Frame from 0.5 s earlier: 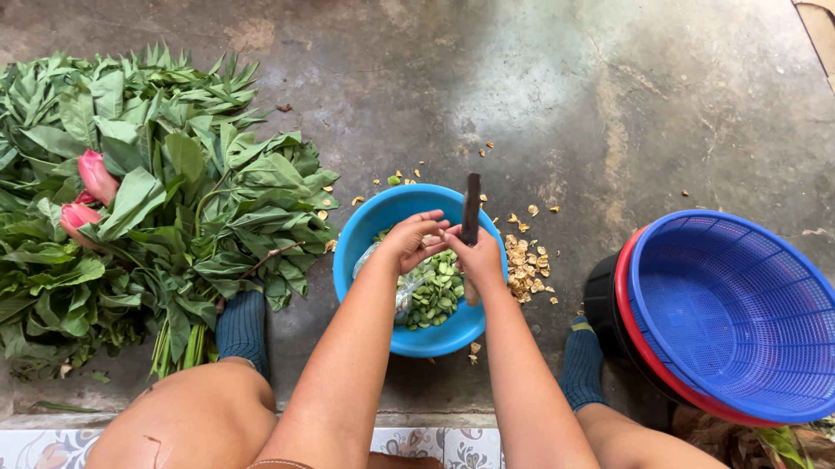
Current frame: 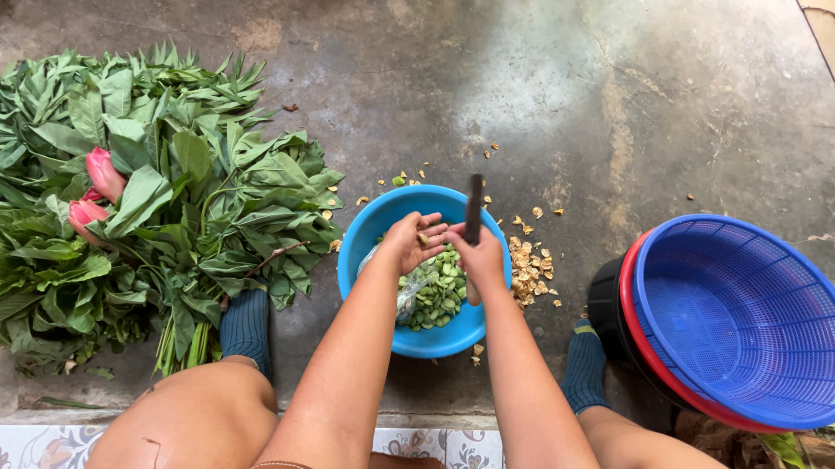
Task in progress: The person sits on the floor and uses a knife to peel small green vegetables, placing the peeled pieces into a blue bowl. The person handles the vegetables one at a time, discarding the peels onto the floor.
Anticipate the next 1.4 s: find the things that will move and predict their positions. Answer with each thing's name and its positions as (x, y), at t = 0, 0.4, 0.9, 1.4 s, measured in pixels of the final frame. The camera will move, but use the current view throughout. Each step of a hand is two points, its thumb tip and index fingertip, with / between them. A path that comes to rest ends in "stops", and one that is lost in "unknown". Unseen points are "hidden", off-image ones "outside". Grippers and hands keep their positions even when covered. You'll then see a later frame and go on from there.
small green vegetable piece: (425, 238) (441, 238) (449, 229) (454, 234)
left hand: (424, 223)/(440, 217) (443, 225)/(454, 221) (442, 228)/(447, 222) (445, 233)/(453, 226)

